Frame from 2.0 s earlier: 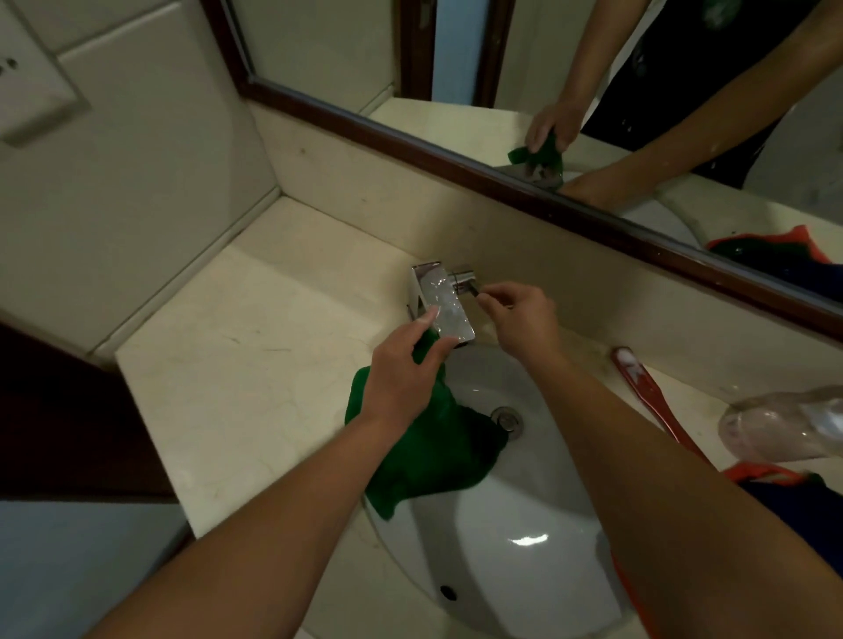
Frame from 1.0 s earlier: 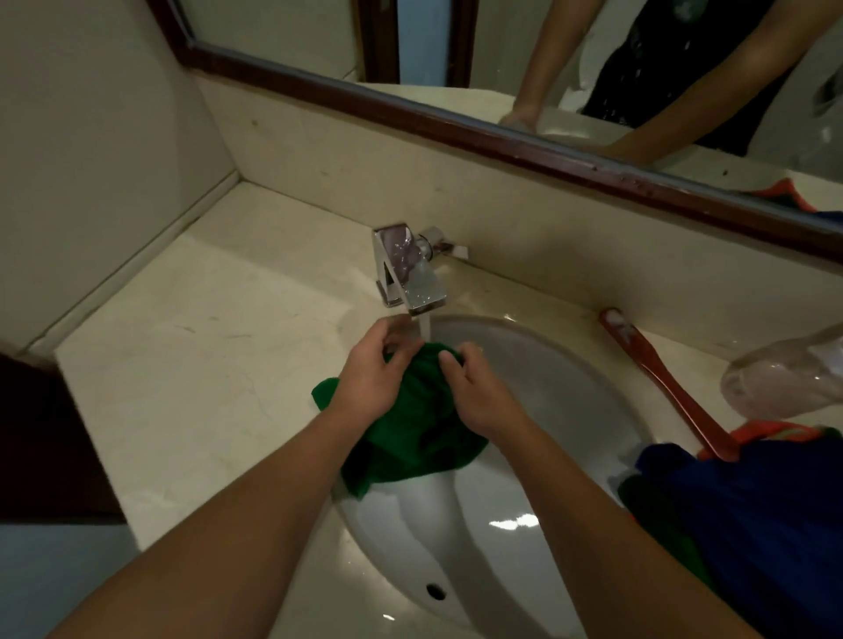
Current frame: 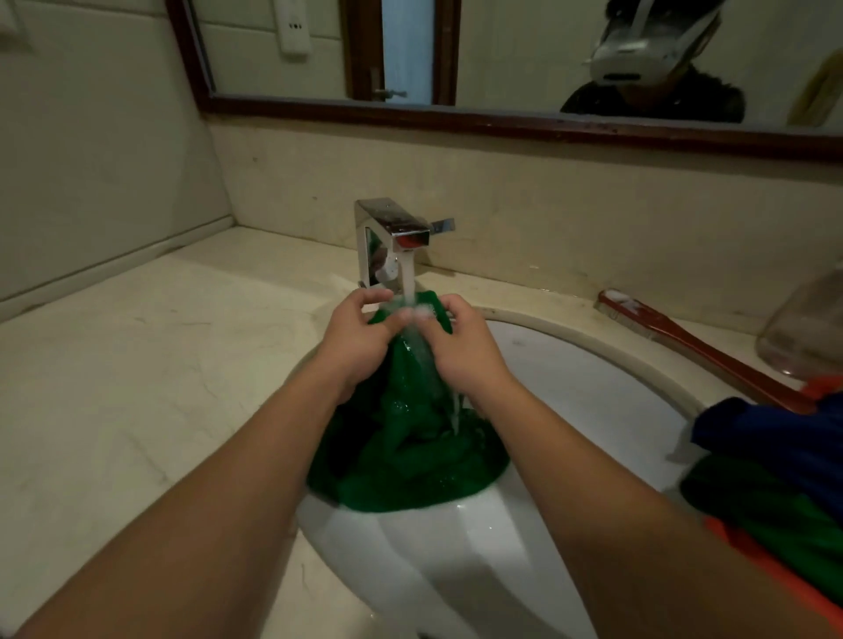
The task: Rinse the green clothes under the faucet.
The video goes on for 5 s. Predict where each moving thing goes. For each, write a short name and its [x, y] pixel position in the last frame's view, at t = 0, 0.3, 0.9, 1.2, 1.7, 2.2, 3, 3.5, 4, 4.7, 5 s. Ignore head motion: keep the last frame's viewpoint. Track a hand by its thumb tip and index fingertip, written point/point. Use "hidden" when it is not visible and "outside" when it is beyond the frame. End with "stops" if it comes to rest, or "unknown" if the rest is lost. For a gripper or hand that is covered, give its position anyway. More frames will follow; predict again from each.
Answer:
green garment: [406, 428] [409, 429] [406, 432] [405, 430] [411, 423] [413, 422] [406, 418] [407, 412] [420, 420] [426, 417] [429, 417]
left hand: [410, 305]/[394, 291] [413, 298]/[408, 290] [404, 290]/[397, 273] [409, 292]/[400, 272] [408, 281]/[393, 254] [401, 275]/[406, 274] [382, 267]/[397, 275] [381, 263]/[390, 268] [410, 270]/[423, 277] [409, 269]/[418, 278] [417, 280]/[419, 284]
right hand: [411, 303]/[415, 305] [426, 296]/[429, 313] [416, 304]/[423, 306] [422, 302]/[431, 308] [424, 299]/[420, 300] [418, 287]/[409, 288] [401, 290]/[407, 296] [418, 282]/[423, 292] [418, 293]/[413, 300] [416, 299]/[414, 293] [427, 278]/[424, 273]

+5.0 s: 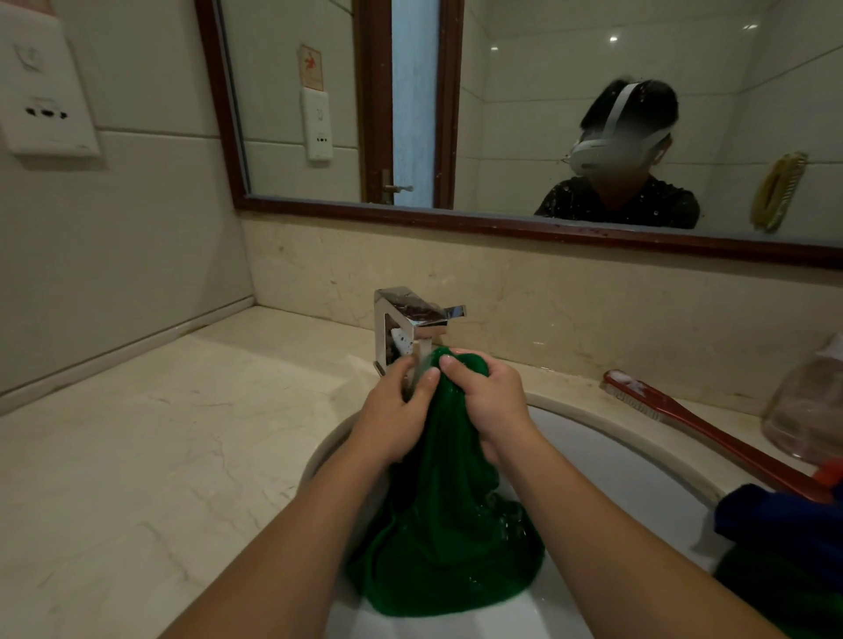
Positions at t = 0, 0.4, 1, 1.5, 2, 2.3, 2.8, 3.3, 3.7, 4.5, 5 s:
green garment: [445, 501] [439, 502] [431, 492] [437, 500] [430, 494] [444, 490] [435, 500] [438, 503] [442, 501] [441, 498] [437, 521]
left hand: [432, 363]/[433, 365] [401, 344]/[412, 356] [370, 333]/[385, 348] [414, 356]/[420, 368] [401, 340]/[411, 357] [416, 352]/[431, 373] [414, 348]/[422, 367] [411, 354]/[419, 372] [420, 359]/[430, 372] [407, 358]/[414, 371] [410, 361]/[443, 370]
right hand: [442, 360]/[438, 356] [440, 365]/[438, 359] [425, 378]/[424, 386] [440, 363]/[436, 360] [446, 353]/[438, 362] [477, 346]/[463, 352] [442, 359]/[429, 373] [419, 376]/[423, 373] [445, 364]/[440, 369] [441, 359]/[447, 358] [426, 372]/[425, 364]

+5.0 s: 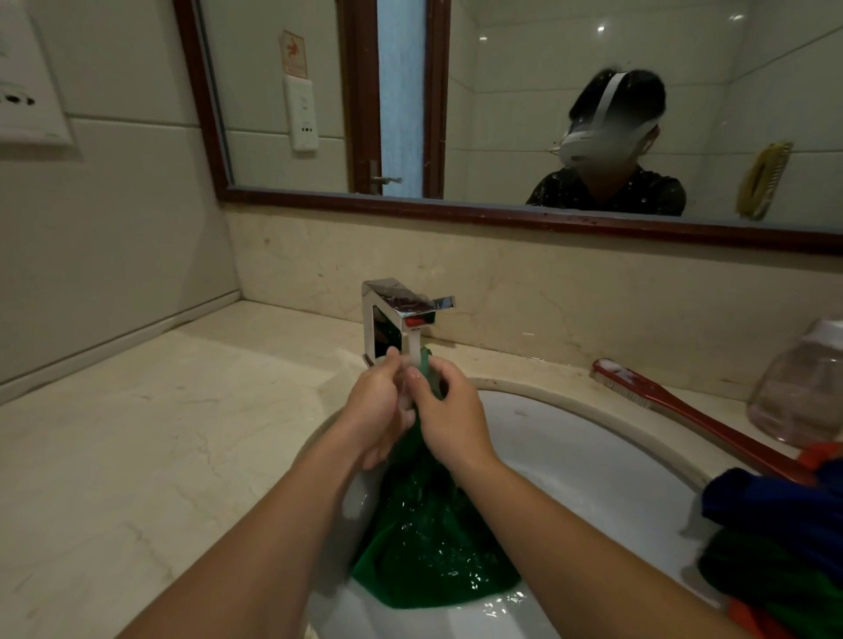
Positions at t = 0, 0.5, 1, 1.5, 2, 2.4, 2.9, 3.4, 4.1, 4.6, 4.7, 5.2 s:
green garment: [429, 514] [441, 504] [442, 508] [444, 495] [447, 497] [440, 499] [431, 498] [440, 505] [434, 500] [440, 485] stops
left hand: [400, 354]/[434, 362] [417, 353]/[424, 350] [383, 336]/[394, 336] [411, 350]/[420, 346] [420, 355]/[422, 364] [391, 341]/[398, 364] [394, 337]/[400, 362] [418, 355]/[417, 357] [398, 345]/[399, 335] [415, 354]/[406, 345] [412, 353]/[405, 346] [434, 348]/[432, 341]
right hand: [416, 365]/[415, 356] [436, 352]/[418, 351] [409, 380]/[412, 373] [438, 339]/[430, 343] [438, 345]/[428, 354] [422, 348]/[423, 350] [455, 344]/[442, 353] [432, 358]/[430, 361] [415, 361]/[426, 360] [434, 364]/[450, 347] [429, 367]/[439, 354] [432, 346]/[438, 330]

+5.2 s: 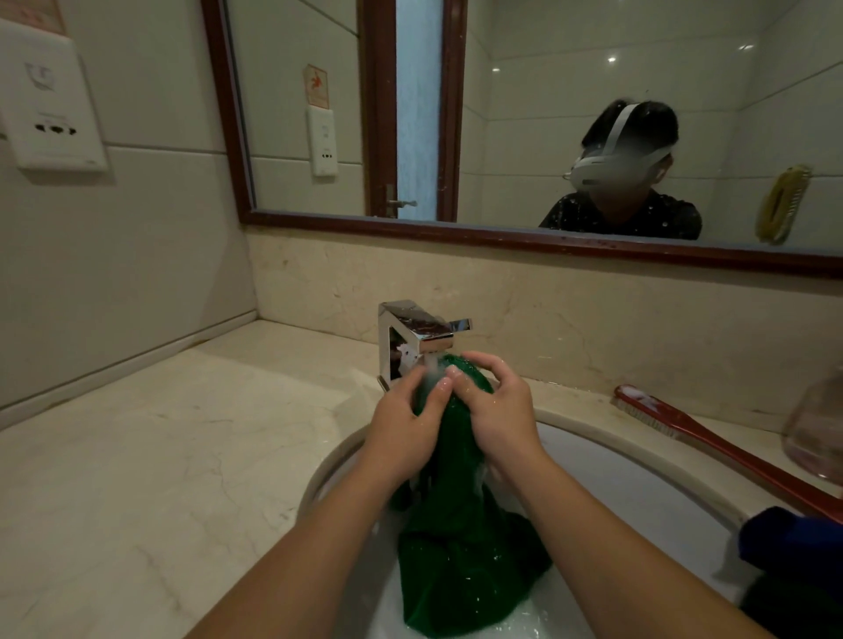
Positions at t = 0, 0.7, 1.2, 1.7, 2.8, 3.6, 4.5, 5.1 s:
green garment: [458, 514] [439, 513] [461, 511] [445, 502] [456, 485] [445, 489] [426, 480] [444, 487]
left hand: [452, 372]/[449, 364] [410, 366]/[407, 348] [430, 374]/[435, 373] [418, 365]/[417, 359] [419, 371]/[424, 366] [412, 364]/[416, 359] [382, 349]/[382, 341] [402, 360]/[405, 356]
right hand: [449, 370]/[455, 354] [432, 385]/[437, 364] [446, 378]/[447, 361] [449, 380]/[447, 368] [461, 380]/[458, 364] [439, 398]/[439, 384] [419, 376]/[420, 366] [438, 379]/[435, 370]

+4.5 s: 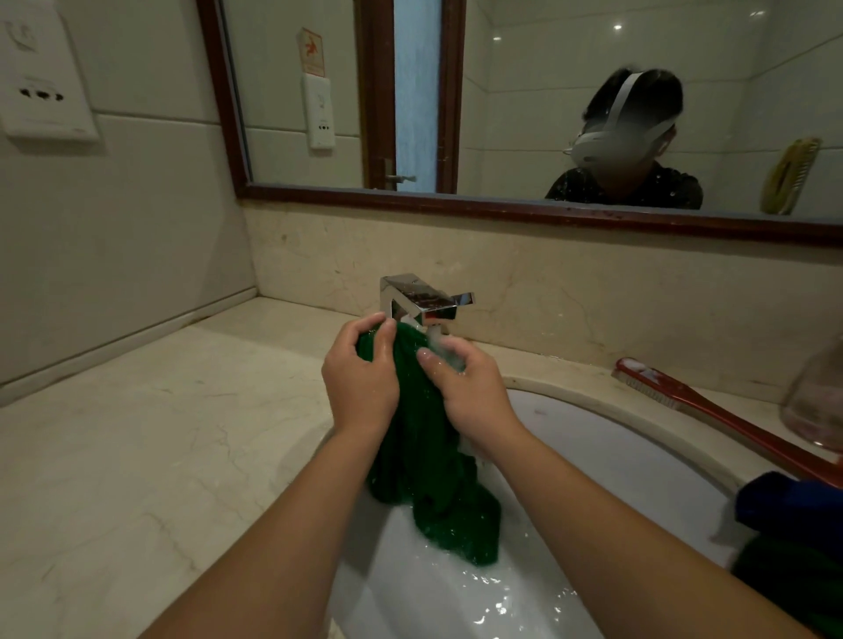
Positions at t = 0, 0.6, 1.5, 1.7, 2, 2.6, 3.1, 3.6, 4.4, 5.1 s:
green garment: [429, 451] [447, 457] [436, 457] [465, 459] [433, 449] [449, 453] [460, 459] [448, 459] stops
left hand: [385, 322]/[385, 315] [405, 334]/[407, 330] [408, 343]/[406, 329] [443, 355]/[435, 338] [387, 331]/[374, 312] [400, 335]/[389, 317] [438, 353]/[433, 342] [430, 355]/[423, 338] [434, 348]/[424, 350] [434, 346]/[436, 366]
right hand: [422, 349]/[422, 339] [441, 352]/[438, 344] [446, 352]/[439, 349] [479, 349]/[475, 346] [425, 356]/[420, 348] [444, 354]/[441, 350] [476, 357]/[472, 349] [468, 351]/[462, 349] [459, 353]/[465, 332] [453, 347]/[456, 341]

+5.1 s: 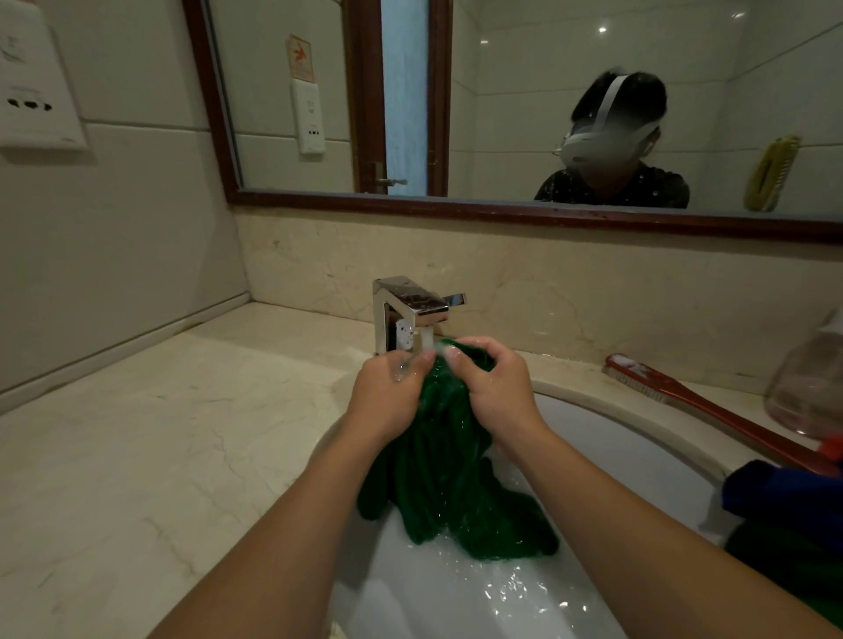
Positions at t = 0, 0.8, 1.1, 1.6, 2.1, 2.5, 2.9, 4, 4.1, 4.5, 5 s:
green garment: [445, 458] [442, 467] [431, 479] [437, 470] [444, 466] [440, 468] [440, 462] [445, 462] [449, 459] [442, 463] [432, 459]
left hand: [428, 348]/[431, 368] [413, 341]/[417, 349] [404, 344]/[425, 354] [415, 351]/[423, 347] [421, 350]/[425, 337] [415, 347]/[416, 340] [414, 347]/[417, 346] [417, 352]/[426, 359] [425, 358]/[435, 366] [412, 352]/[422, 355] [391, 335]/[400, 339]
right hand: [447, 348]/[449, 343] [440, 355]/[443, 340] [424, 363]/[406, 373] [443, 363]/[433, 352] [452, 359]/[445, 359] [453, 368]/[442, 357] [445, 360]/[436, 367] [454, 354]/[446, 366] [464, 352]/[456, 363] [452, 350]/[441, 373] [420, 365]/[420, 367]

